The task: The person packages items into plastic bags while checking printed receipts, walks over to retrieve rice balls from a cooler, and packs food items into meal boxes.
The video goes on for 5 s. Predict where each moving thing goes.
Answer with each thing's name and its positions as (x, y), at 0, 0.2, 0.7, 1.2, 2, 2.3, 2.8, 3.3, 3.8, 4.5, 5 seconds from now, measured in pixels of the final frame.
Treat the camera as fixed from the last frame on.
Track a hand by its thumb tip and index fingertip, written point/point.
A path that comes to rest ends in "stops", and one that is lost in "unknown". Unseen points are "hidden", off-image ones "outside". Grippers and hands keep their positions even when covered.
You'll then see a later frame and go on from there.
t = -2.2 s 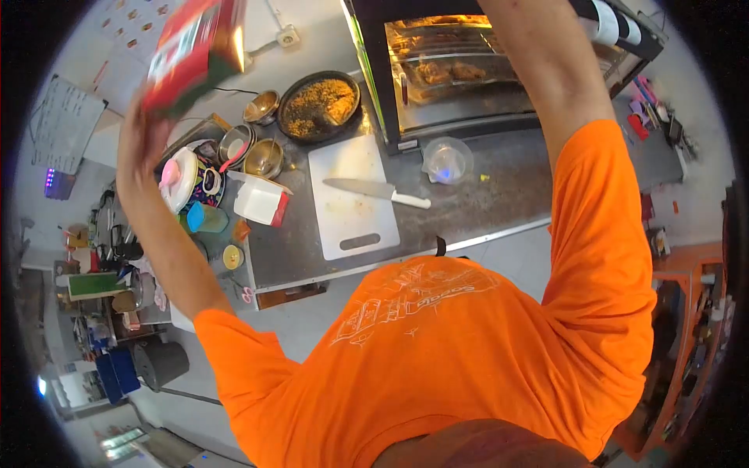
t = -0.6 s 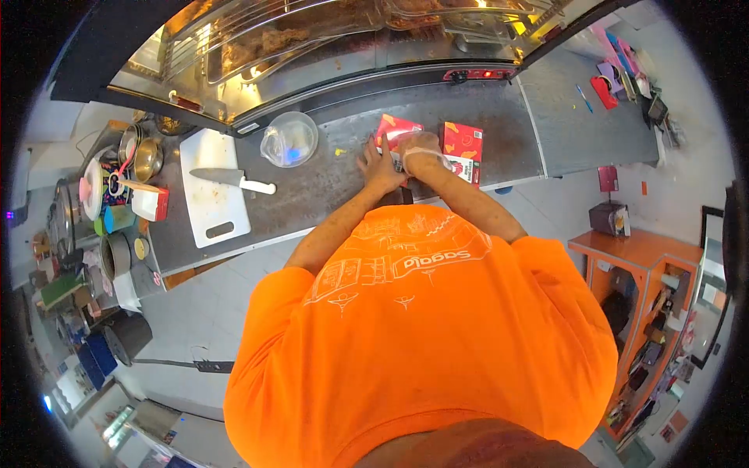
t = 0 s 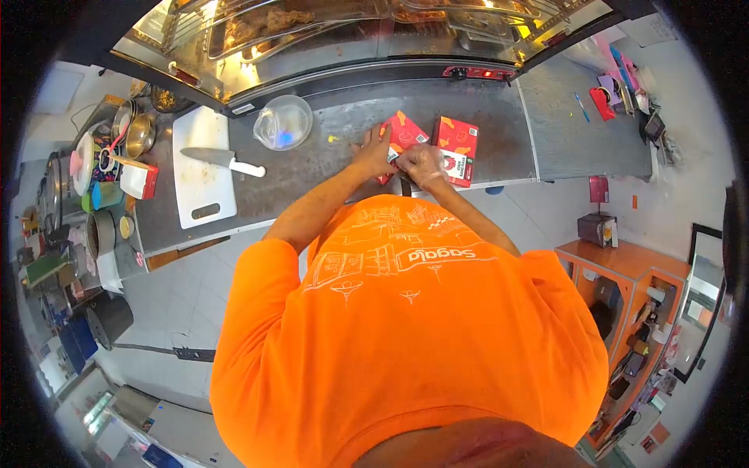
red meal box: (401, 140) (403, 145) (394, 146) (383, 147) (383, 141) (386, 137) (381, 140) (383, 142) (387, 135) (374, 142) (381, 142)
rice ball in red-printed wrapper: hidden hidden hidden hidden hidden hidden (362, 145) (362, 145) (367, 143) (287, 180) (283, 180)
orange sauce packet: hidden hidden hidden (363, 158) (363, 158) (361, 154) (391, 138) (380, 157) hidden hidden hidden
left hand: (396, 173)/(388, 125) (393, 174)/(390, 128) (389, 169)/(394, 127) (377, 110)/(383, 101) (355, 97)/(344, 92) (360, 106)/(353, 104) (347, 115)/(334, 111) (344, 120)/(334, 120) (342, 126)/(341, 123) (294, 177)/(286, 172) (363, 177)/(365, 159)
right hand: (402, 163)/(404, 163) (398, 163)/(403, 166) (405, 173)/(408, 169) (399, 181)/(403, 173) (394, 186)/(395, 185) (370, 150)/(376, 144) (395, 140)/(397, 132) (381, 159)/(385, 146) (364, 146)/(366, 139) (344, 177)/(352, 167) (416, 174)/(414, 168)

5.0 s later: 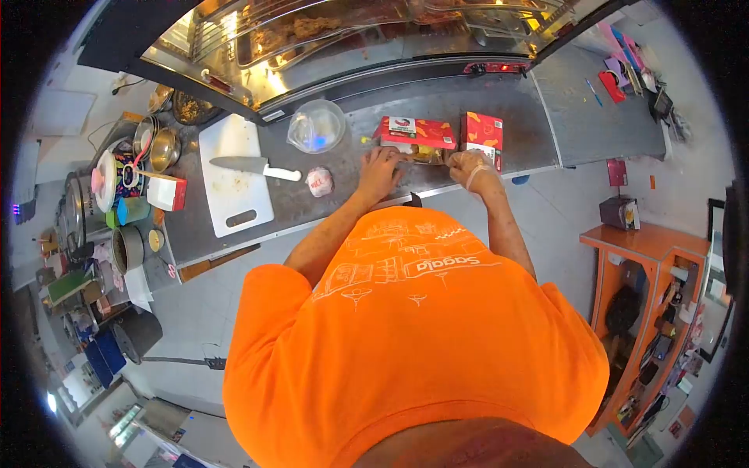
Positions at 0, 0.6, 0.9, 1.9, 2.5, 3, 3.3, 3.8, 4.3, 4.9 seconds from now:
left hand: (402, 174)/(402, 156) (413, 183)/(410, 180) (416, 166)/(411, 162) (409, 191)/(412, 187) (411, 191)/(410, 188) (402, 198)/(405, 191) (353, 208)/(356, 205) (367, 212)/(363, 199) (504, 166)/(483, 130) (506, 168)/(487, 130)
right hand: (453, 167)/(449, 162) (433, 155)/(436, 155) (432, 160)/(436, 159) (427, 172)/(422, 165) (421, 179)/(417, 174) (416, 154)/(420, 147) (410, 176)/(414, 163) (510, 175)/(513, 170) (510, 154)/(510, 145) (507, 153)/(507, 146)

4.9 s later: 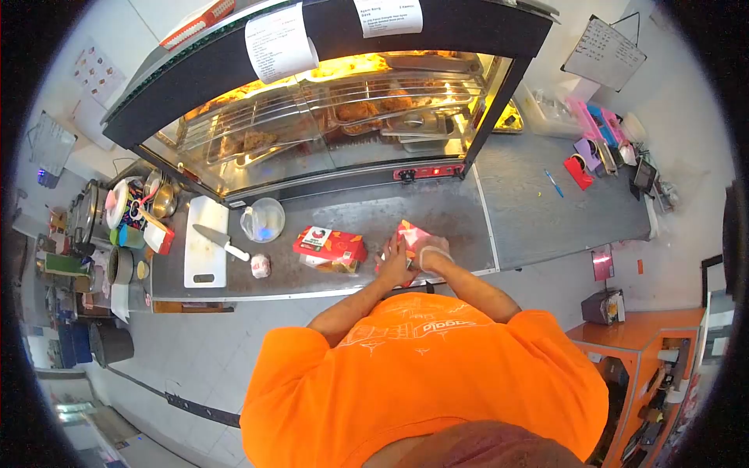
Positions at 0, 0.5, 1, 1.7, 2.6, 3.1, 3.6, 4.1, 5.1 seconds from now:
red meal box: (415, 246) (411, 250) (417, 253) (412, 252) (404, 239) (407, 236) (405, 239) (405, 225) (405, 225)
left hand: (419, 273)/(402, 236) (419, 278)/(410, 237) (422, 278)/(416, 236) (403, 248)/(417, 234) (406, 202)/(390, 207) (395, 214)/(394, 190) (409, 270)/(413, 279) (413, 265)/(415, 270) (410, 274)/(403, 278)
right hand: (418, 258)/(422, 251) (418, 270)/(421, 266) (421, 272)/(424, 269) (426, 278)/(427, 274) (437, 251)/(436, 253) (412, 228)/(416, 227) (477, 243)/(478, 241) (431, 260)/(430, 250) (495, 221)/(490, 218)

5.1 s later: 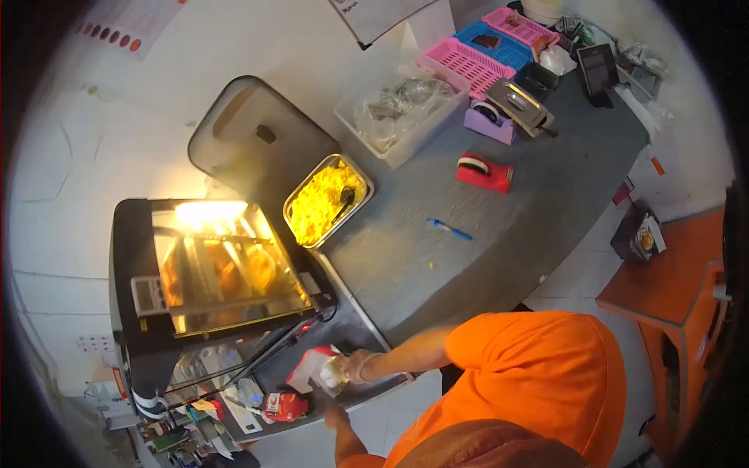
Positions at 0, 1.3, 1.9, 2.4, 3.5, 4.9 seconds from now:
left hand: (340, 407)/(337, 411) (533, 301)/(529, 310) (522, 263)/(512, 266) (508, 257)/(499, 260) (488, 265)/(478, 267) (445, 432)/(448, 426)
right hand: (349, 381)/(348, 373) (606, 258)/(601, 258) (593, 284)/(588, 287) (588, 283)/(582, 287) (578, 286)/(573, 289) (359, 388)/(358, 380)

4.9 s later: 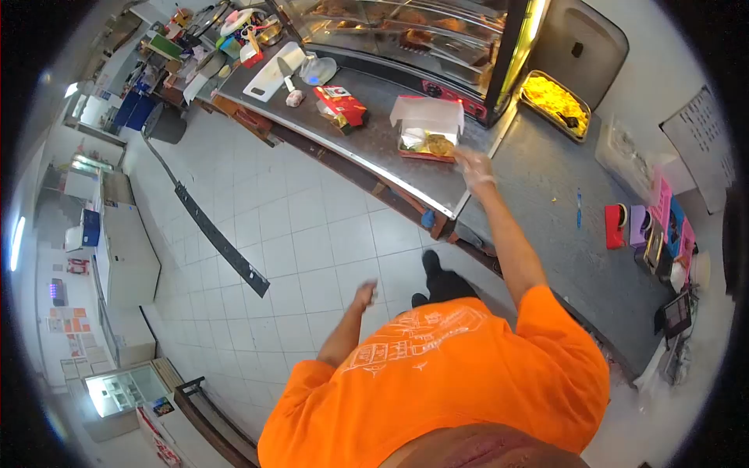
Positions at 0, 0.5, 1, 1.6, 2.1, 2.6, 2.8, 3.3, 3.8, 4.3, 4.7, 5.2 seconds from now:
white wrapped rice ball: (412, 137) (410, 134) (407, 125) (226, 94) (217, 77) (250, 47) (224, 42) hidden hidden hidden hidden hidden
white wrapped rice ball: hidden hidden hidden hidden hidden hidden hidden (208, 38) (207, 35) (186, 53) (203, 105) (266, 115)
left hand: (375, 282)/(376, 283) (400, 156)/(394, 147) (307, 195)/(308, 193) (236, 139)/(241, 141) (182, 86)/(185, 86) (185, 34)/(186, 29) (184, 35)/(186, 27) unknown
right hand: (458, 161)/(458, 160) (412, 133)/(415, 132) (419, 135)/(414, 121) (239, 93)/(246, 93) (223, 75)/(225, 77) (256, 49)/(262, 44) (231, 42)/(236, 39) unknown

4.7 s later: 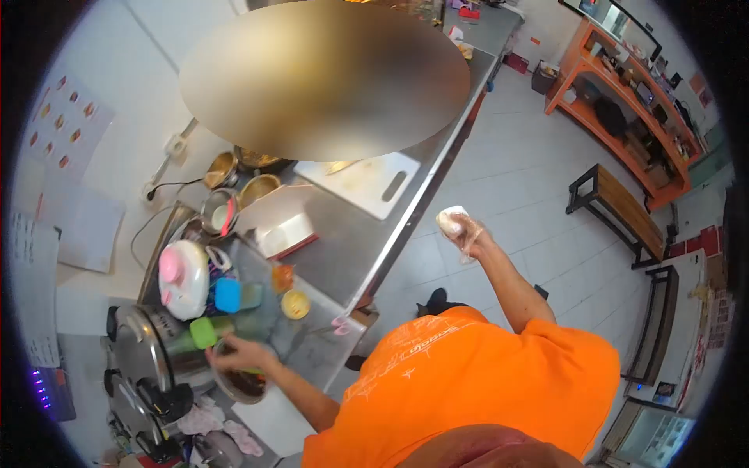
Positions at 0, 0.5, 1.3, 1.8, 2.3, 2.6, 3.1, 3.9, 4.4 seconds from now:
white wrapped rice ball: (452, 221) (476, 108) (448, 84) hidden hidden hidden hidden hidden hidden
left hand: (223, 333)/(209, 348) (417, 119)/(411, 110) (451, 165)/(441, 165) (489, 356)/(490, 354) outside/(427, 459) outside outside outside unknown
right hand: (453, 214)/(448, 213) (470, 108)/(475, 103) (445, 110)/(444, 108) (439, 291)/(435, 294) (381, 454)/(377, 453) outside outside outside outside

